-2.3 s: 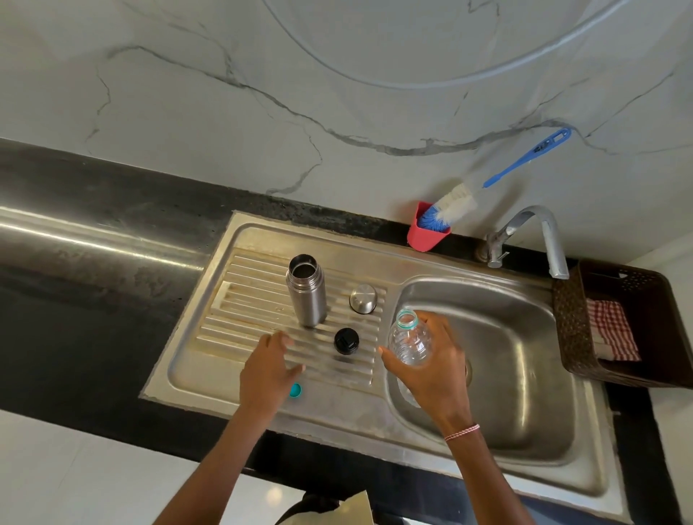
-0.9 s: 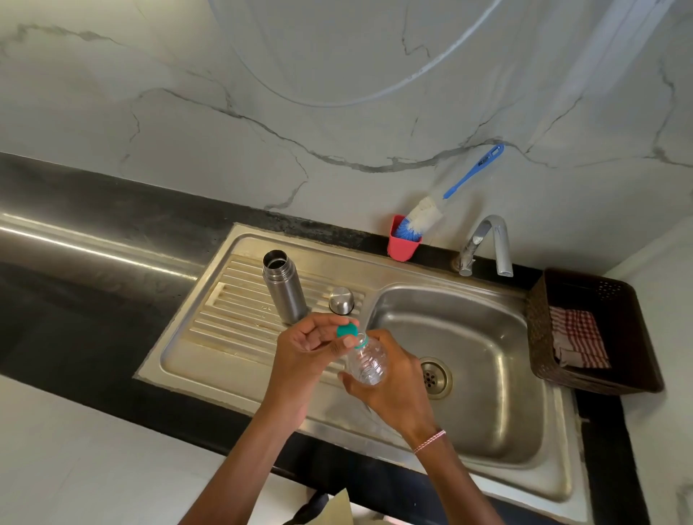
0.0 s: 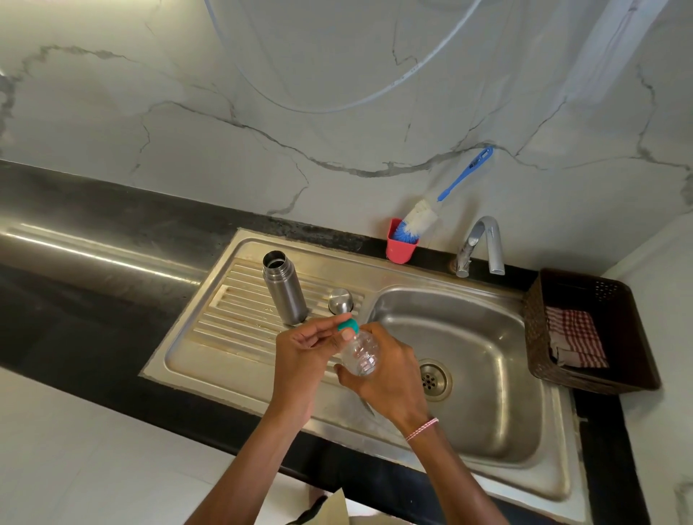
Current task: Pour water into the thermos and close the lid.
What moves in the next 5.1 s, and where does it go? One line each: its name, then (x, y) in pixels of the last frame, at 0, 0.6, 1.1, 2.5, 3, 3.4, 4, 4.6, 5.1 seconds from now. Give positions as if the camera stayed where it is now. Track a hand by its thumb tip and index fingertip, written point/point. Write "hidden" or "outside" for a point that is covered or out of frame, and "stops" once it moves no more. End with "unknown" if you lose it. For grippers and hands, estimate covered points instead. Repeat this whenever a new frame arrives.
clear plastic bottle: (362, 356) (394, 413) (378, 351) (324, 215) stops
teal bottle cap: (348, 327) (363, 323) (363, 292) (322, 187) stops
steel thermos body: (285, 289) (285, 289) (285, 289) (281, 285) (283, 287) (284, 287) (320, 296) (362, 330) (361, 340)
black thermos stopper: (320, 337) (320, 337) (320, 337) (320, 337) (320, 337) (320, 334) (371, 258) (385, 279) (384, 281)
left hand: (352, 334)/(348, 313) (360, 323)/(370, 310) (311, 315)/(308, 305) (293, 286)/(270, 260) (293, 291)/(272, 265) (297, 294)/(281, 270) (340, 300)/(322, 272) (397, 327)/(377, 294) (397, 333)/(376, 304)
right hand: (334, 369)/(355, 332) (357, 384)/(339, 366) (343, 333)/(365, 302) (313, 212)/(334, 188) (313, 262)/(319, 262) (312, 343)/(313, 324) (381, 245)/(365, 240) (368, 297)/(378, 248) (359, 297)/(380, 260)

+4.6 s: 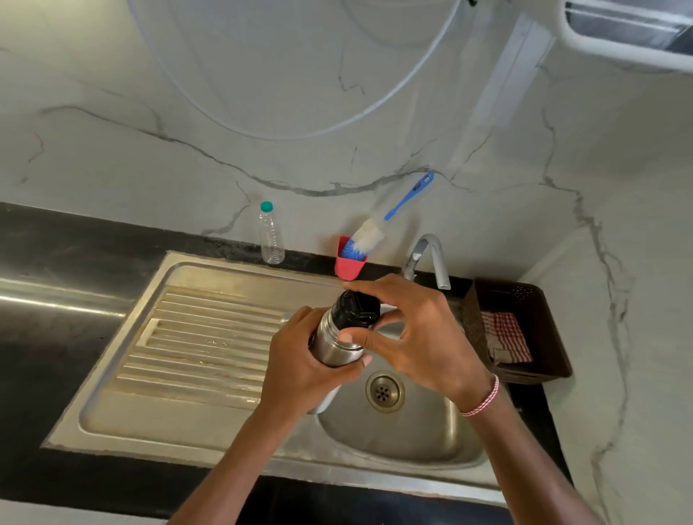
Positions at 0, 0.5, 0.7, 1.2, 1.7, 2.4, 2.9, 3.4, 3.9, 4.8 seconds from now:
steel thermos body: (330, 363) (332, 376) (333, 382) (335, 390) (328, 384) (327, 375) (327, 390) (322, 405) (319, 371) (325, 359)
black thermos stopper: (355, 311) (355, 313) (355, 318) (356, 325) (353, 312) (352, 306) (351, 307) (346, 313) (346, 286) (348, 278)
left hand: (368, 358)/(345, 324) (371, 365)/(346, 337) (371, 370)/(348, 340) (370, 383)/(358, 339) (364, 372)/(347, 334) (366, 362)/(349, 323) (367, 367)/(355, 338) (355, 377)/(345, 359) (359, 344)/(348, 322) (367, 333)/(345, 301)
right hand: (343, 334)/(347, 281) (335, 336)/(352, 294) (336, 344)/(350, 295) (348, 351)/(346, 298) (353, 329)/(336, 285) (350, 324)/(336, 280) (350, 320)/(338, 280) (355, 326)/(337, 288) (333, 312)/(322, 264) (309, 296)/(335, 245)

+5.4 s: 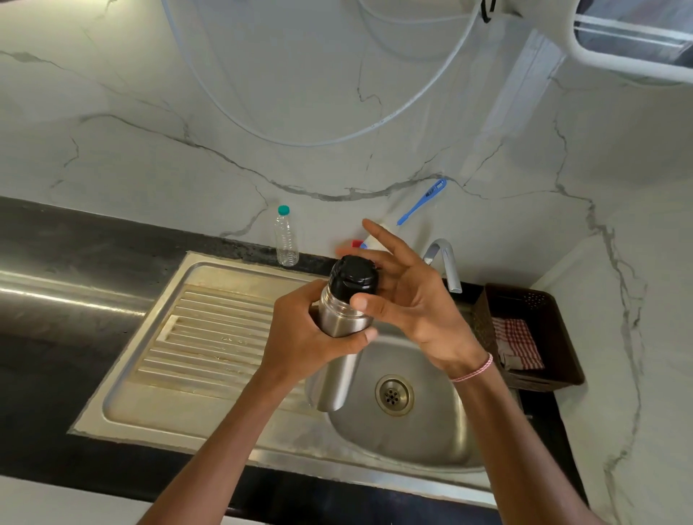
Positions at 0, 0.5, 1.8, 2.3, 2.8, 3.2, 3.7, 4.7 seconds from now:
steel thermos body: (339, 349) (347, 366) (341, 372) (326, 361) (266, 368) (245, 366) (288, 350) (347, 384)
black thermos stopper: (353, 278) (375, 292) (354, 307) (336, 314) (261, 333) (245, 332) (293, 308) hidden
steel thermos cup lid: hidden hidden hidden hidden (303, 321) (296, 321) (309, 270) (373, 300)
left hand: (375, 329)/(355, 294) (384, 345)/(375, 309) (371, 356)/(361, 317) (352, 363)/(339, 326) (289, 367)/(268, 333) (271, 362)/(252, 331) (316, 346)/(299, 315) (385, 361)/(380, 340)
right hand: (351, 304)/(365, 228) (338, 310)/(336, 264) (324, 324)/(323, 310) (300, 324)/(308, 303) (304, 332)/(311, 314) (297, 330)/(295, 311) (312, 277)/(313, 246) (388, 309)/(366, 259)

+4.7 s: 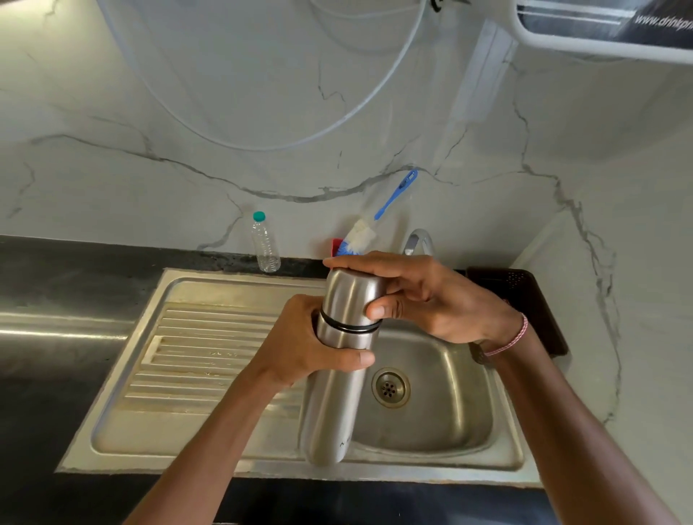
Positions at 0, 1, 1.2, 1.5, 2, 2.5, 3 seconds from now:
steel thermos body: (336, 384) (319, 356) (315, 355) (329, 366) (334, 351) (299, 351) (268, 343)
steel thermos cup lid: (353, 298) (340, 289) (338, 288) (343, 290) (352, 274) (314, 298) (275, 302)
left hand: (371, 357)/(364, 337) (360, 333)/(338, 316) (364, 330)/(342, 313) (365, 339)/(348, 313) (367, 360)/(352, 325) (329, 362)/(309, 324) (298, 356)/(282, 321)
right hand: (369, 305)/(342, 257) (331, 312)/(321, 260) (303, 300)/(338, 262) (315, 305)/(316, 276) (322, 281)/(329, 266) (285, 306)/(303, 267) (246, 320)/(267, 282)

